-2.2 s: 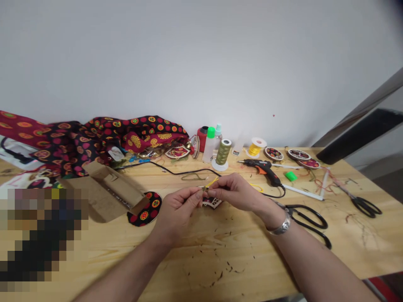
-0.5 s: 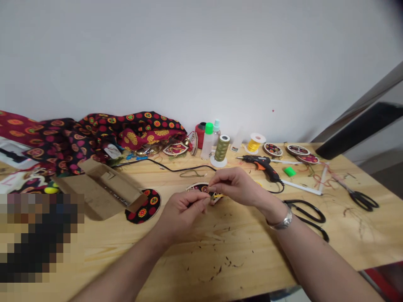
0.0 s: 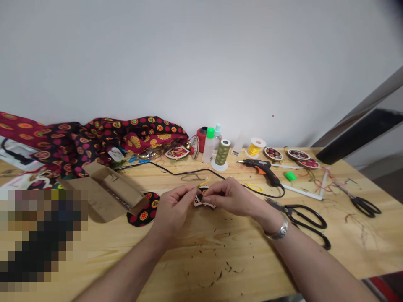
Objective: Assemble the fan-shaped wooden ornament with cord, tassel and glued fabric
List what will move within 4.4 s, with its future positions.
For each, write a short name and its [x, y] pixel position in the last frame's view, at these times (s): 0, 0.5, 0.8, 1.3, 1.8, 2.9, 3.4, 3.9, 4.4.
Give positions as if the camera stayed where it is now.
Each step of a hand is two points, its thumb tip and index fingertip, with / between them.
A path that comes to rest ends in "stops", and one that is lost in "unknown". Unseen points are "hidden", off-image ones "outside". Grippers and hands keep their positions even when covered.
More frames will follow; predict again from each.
yellow cord with olive thread tassel: [198, 187] [205, 193] [215, 202] [201, 187] [204, 192] [199, 184] [203, 186] [203, 187] [195, 184]
left hand: [200, 191]/[202, 195] [206, 198]/[212, 199] [211, 207]/[217, 211] [200, 191]/[203, 195] [202, 197]/[207, 198] [198, 189]/[201, 190] [201, 191]/[203, 199] [201, 192]/[204, 199] [196, 186]/[199, 191]
right hand: [205, 200]/[204, 207] [210, 199]/[208, 206] [212, 193]/[211, 199] [208, 199]/[206, 206] [208, 203]/[210, 213] [204, 190]/[198, 187] [209, 195]/[195, 181] [209, 186]/[205, 186] [206, 189]/[203, 192]

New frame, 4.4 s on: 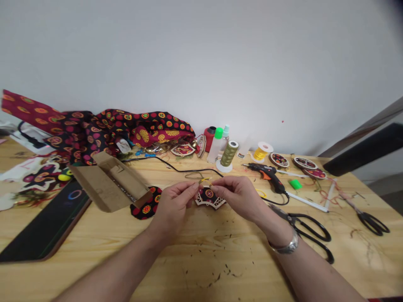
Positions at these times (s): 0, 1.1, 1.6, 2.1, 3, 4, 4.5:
yellow cord with olive thread tassel: [201, 182] [200, 180] [200, 180] [206, 186] [206, 185] [210, 186] [211, 187]
left hand: [201, 184]/[204, 190] [202, 185]/[203, 189] [200, 184]/[199, 191] [205, 190]/[207, 196] [205, 191]/[210, 194] [206, 189]/[208, 200] [209, 191]/[206, 200]
right hand: [211, 189]/[208, 191] [208, 197]/[205, 202] [203, 202]/[201, 212] [210, 181]/[211, 189] [203, 191]/[203, 199] [208, 186]/[210, 193] [207, 188]/[209, 195]

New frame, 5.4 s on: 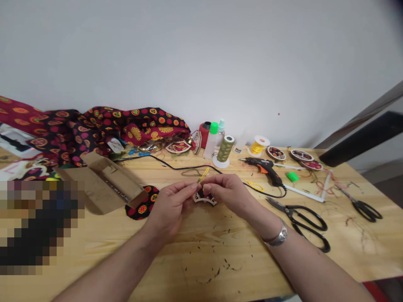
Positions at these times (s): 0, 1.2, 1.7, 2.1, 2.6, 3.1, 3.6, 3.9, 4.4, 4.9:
yellow cord with olive thread tassel: [200, 181] [218, 207] [203, 183] [202, 183] [201, 184] [204, 187] [216, 200] [203, 181] [202, 181] [204, 185]
left hand: [202, 186]/[201, 189] [216, 209]/[219, 219] [201, 187]/[206, 190] [202, 187]/[205, 191] [201, 189]/[204, 190] [203, 191]/[209, 192] [212, 203]/[218, 206] [201, 187]/[205, 189] [199, 187]/[204, 186] [200, 190]/[205, 193]
right hand: [203, 187]/[199, 190] [215, 190]/[212, 197] [207, 196]/[206, 204] [209, 200]/[206, 208] [210, 202]/[206, 210] [209, 200]/[209, 209] [214, 188]/[214, 195] [208, 192]/[207, 199] [209, 197]/[213, 207] [211, 199]/[211, 208]

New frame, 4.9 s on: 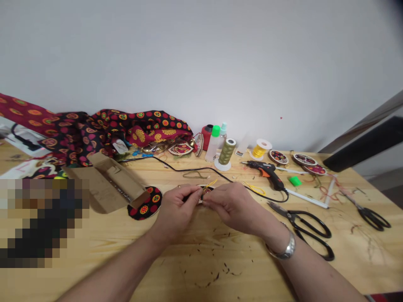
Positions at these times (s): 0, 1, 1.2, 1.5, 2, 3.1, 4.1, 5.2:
right hand: [212, 201]/[211, 210] [209, 196]/[206, 204] [209, 195]/[209, 205] [210, 195]/[212, 206] [213, 201]/[210, 206] [205, 189]/[202, 185] [206, 186]/[209, 192] [206, 189]/[206, 192]

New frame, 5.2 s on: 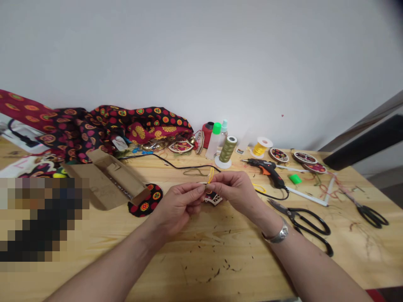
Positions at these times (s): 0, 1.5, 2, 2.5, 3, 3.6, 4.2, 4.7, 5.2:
yellow cord with olive thread tassel: [208, 183] [203, 178] [203, 180] [209, 193] [209, 185] [203, 182] [206, 191] [208, 184] [204, 182]
left hand: [207, 187]/[210, 192] [202, 185]/[203, 184] [200, 184]/[204, 184] [209, 197]/[215, 199] [205, 191]/[208, 190] [201, 187]/[205, 187] [206, 194]/[212, 195] [205, 190]/[209, 190] [202, 186]/[205, 186]
right hand: [207, 186]/[208, 189] [205, 189]/[205, 194] [206, 192]/[203, 198] [213, 190]/[211, 196] [210, 193]/[209, 198] [209, 194]/[205, 200] [215, 193]/[206, 194] [210, 189]/[206, 192] [209, 195]/[206, 200]

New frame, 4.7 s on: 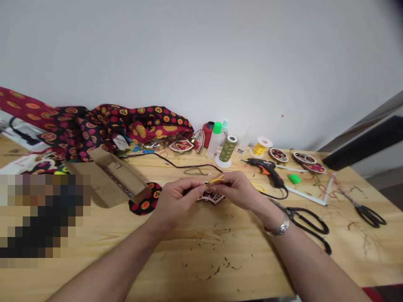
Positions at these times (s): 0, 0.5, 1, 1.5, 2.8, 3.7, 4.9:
yellow cord with olive thread tassel: [209, 183] [204, 181] [208, 191] [208, 181] [204, 188] [204, 178] [206, 182]
left hand: [206, 188]/[209, 188] [203, 184]/[206, 185] [210, 195]/[216, 197] [207, 186]/[209, 188] [206, 191]/[210, 193] [202, 182]/[204, 182] [204, 187]/[208, 187]
right hand: [211, 187]/[207, 190] [210, 193]/[206, 199] [216, 193]/[210, 197] [210, 184]/[206, 187] [212, 193]/[210, 198] [208, 191]/[204, 198] [213, 193]/[207, 198]

